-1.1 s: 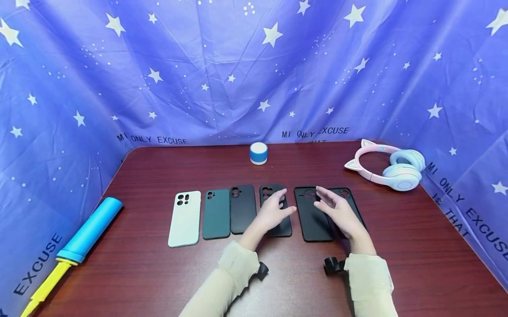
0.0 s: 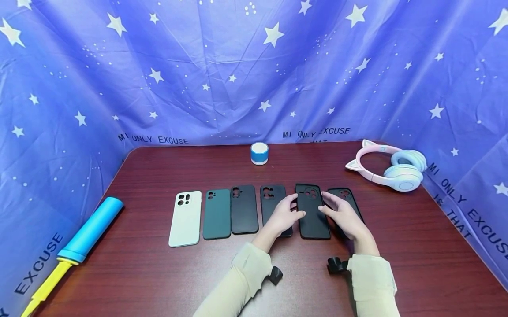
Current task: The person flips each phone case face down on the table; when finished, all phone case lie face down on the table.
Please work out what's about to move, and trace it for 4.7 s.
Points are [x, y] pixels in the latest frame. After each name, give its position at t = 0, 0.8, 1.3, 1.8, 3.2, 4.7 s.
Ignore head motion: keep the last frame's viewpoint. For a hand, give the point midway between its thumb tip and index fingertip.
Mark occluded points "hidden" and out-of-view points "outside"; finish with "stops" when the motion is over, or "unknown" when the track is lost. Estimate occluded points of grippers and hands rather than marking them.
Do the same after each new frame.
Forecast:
right hand: [326, 199] [323, 198] [323, 197] [316, 199] [315, 197] [327, 199]

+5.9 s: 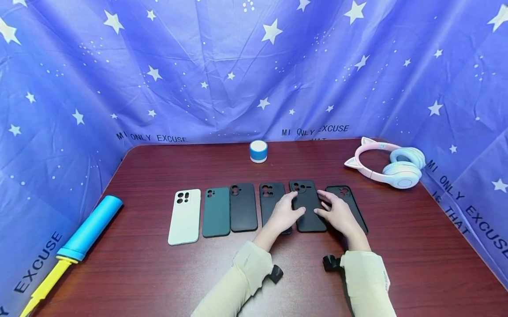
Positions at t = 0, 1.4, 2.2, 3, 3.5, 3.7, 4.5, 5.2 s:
left hand: [305, 199] [341, 207] [340, 203] [337, 200] [338, 201] [339, 200] [342, 203] [341, 205]
right hand: [321, 200] [358, 197] [354, 198] [350, 195] [344, 195] [345, 194] [344, 193] [356, 194]

